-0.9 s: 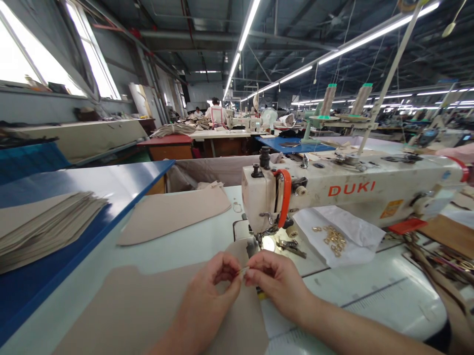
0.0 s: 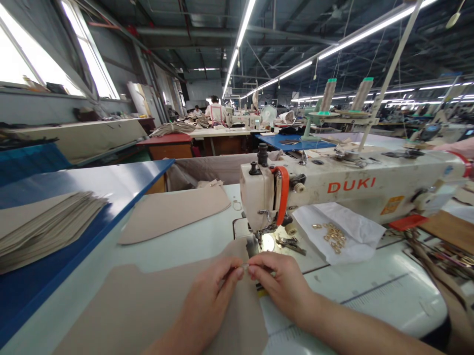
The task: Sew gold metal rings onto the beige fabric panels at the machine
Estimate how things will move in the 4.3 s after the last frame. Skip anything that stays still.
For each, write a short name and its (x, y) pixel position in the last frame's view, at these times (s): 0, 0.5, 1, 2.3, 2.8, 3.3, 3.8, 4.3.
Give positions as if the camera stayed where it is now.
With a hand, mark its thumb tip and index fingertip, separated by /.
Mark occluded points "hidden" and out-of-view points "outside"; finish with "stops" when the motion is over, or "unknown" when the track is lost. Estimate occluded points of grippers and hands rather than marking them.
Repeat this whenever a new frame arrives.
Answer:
beige fabric panel: (159, 312) (159, 312) (159, 333) (175, 347) (180, 327) (183, 318) stops
left hand: (240, 271)/(245, 280) (243, 274)/(245, 277) (230, 281)/(238, 254) (246, 273)/(251, 280) (246, 273)/(250, 282) (249, 269)/(252, 277) stops
right hand: (251, 269)/(246, 279) (252, 272)/(250, 281) (252, 273)/(251, 279) (274, 308)/(272, 311) (255, 303)/(258, 302) (255, 307)/(257, 305) (256, 307)/(259, 304) (255, 298)/(256, 296)

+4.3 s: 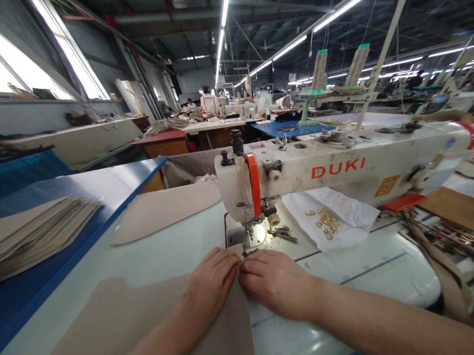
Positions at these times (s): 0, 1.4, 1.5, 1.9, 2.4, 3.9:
beige fabric panel: (161, 318) (184, 278) (186, 275) (189, 270) (186, 281) (186, 278)
left hand: (238, 263)/(243, 268) (247, 239)/(253, 240) (247, 238)/(253, 239) (247, 236)/(252, 236) (245, 243)/(251, 237) (246, 243)/(250, 238)
right hand: (242, 290)/(245, 288) (255, 256)/(256, 255) (255, 254)/(256, 253) (256, 251)/(257, 251) (255, 262)/(256, 261) (254, 265)/(257, 262)

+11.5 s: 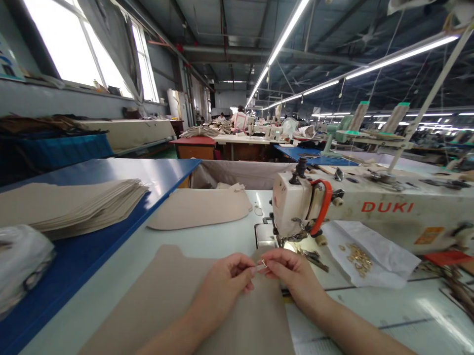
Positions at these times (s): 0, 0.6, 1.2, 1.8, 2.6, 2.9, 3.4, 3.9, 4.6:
beige fabric panel: (189, 306) (189, 306) (189, 306) (189, 306) (189, 306) (189, 306) (189, 306) (189, 306) (195, 313)
gold metal ring: (264, 263) (264, 265) (263, 266) (264, 272) (257, 279) (260, 276) (261, 278) (258, 278) (270, 271)
small beige fabric strip: (258, 267) (258, 266) (257, 268) (257, 274) (255, 280) (263, 273) (262, 276) (262, 276) (275, 272)
left hand: (256, 270)/(257, 273) (255, 268)/(257, 272) (257, 268)/(257, 273) (260, 263)/(258, 267) (253, 285)/(253, 285) (262, 280)/(255, 283) (264, 280)/(256, 280) (257, 282)/(257, 284) (261, 281)/(265, 260)
right hand: (266, 262)/(263, 261) (265, 262)/(263, 264) (266, 261)/(262, 261) (263, 271)/(267, 272) (264, 291)/(266, 292) (266, 280)/(270, 284) (263, 281)/(269, 283) (269, 281)/(264, 290) (281, 277)/(285, 278)

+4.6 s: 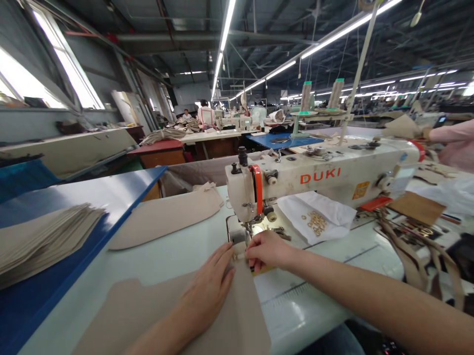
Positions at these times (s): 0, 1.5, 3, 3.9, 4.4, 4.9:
beige fabric panel: (172, 316) (178, 310) (180, 302) (173, 309) (190, 284) (197, 269)
left hand: (231, 268)/(235, 249) (239, 259)/(246, 264) (242, 255)/(247, 260) (240, 257)/(246, 260) (249, 242)/(254, 246) (249, 232)/(253, 236)
right hand: (248, 259)/(249, 259) (250, 283)/(252, 283) (251, 285)/(255, 286) (250, 277)/(248, 274) (256, 262)/(257, 260) (258, 248)/(255, 248)

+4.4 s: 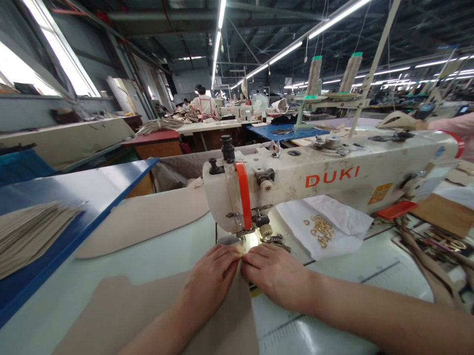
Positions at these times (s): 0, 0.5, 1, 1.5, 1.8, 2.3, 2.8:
beige fabric panel: (159, 316) (171, 291) (172, 294) (166, 311) (168, 308) (169, 295) (170, 297)
left hand: (238, 258)/(244, 261) (239, 244)/(245, 247) (240, 243)/(244, 247) (237, 255)/(243, 247) stops
right hand: (246, 281)/(248, 278) (249, 262)/(247, 262) (251, 262)/(247, 260) (250, 280)/(250, 277) (248, 278)/(250, 277) (249, 273)/(250, 273) (248, 273)/(250, 276)

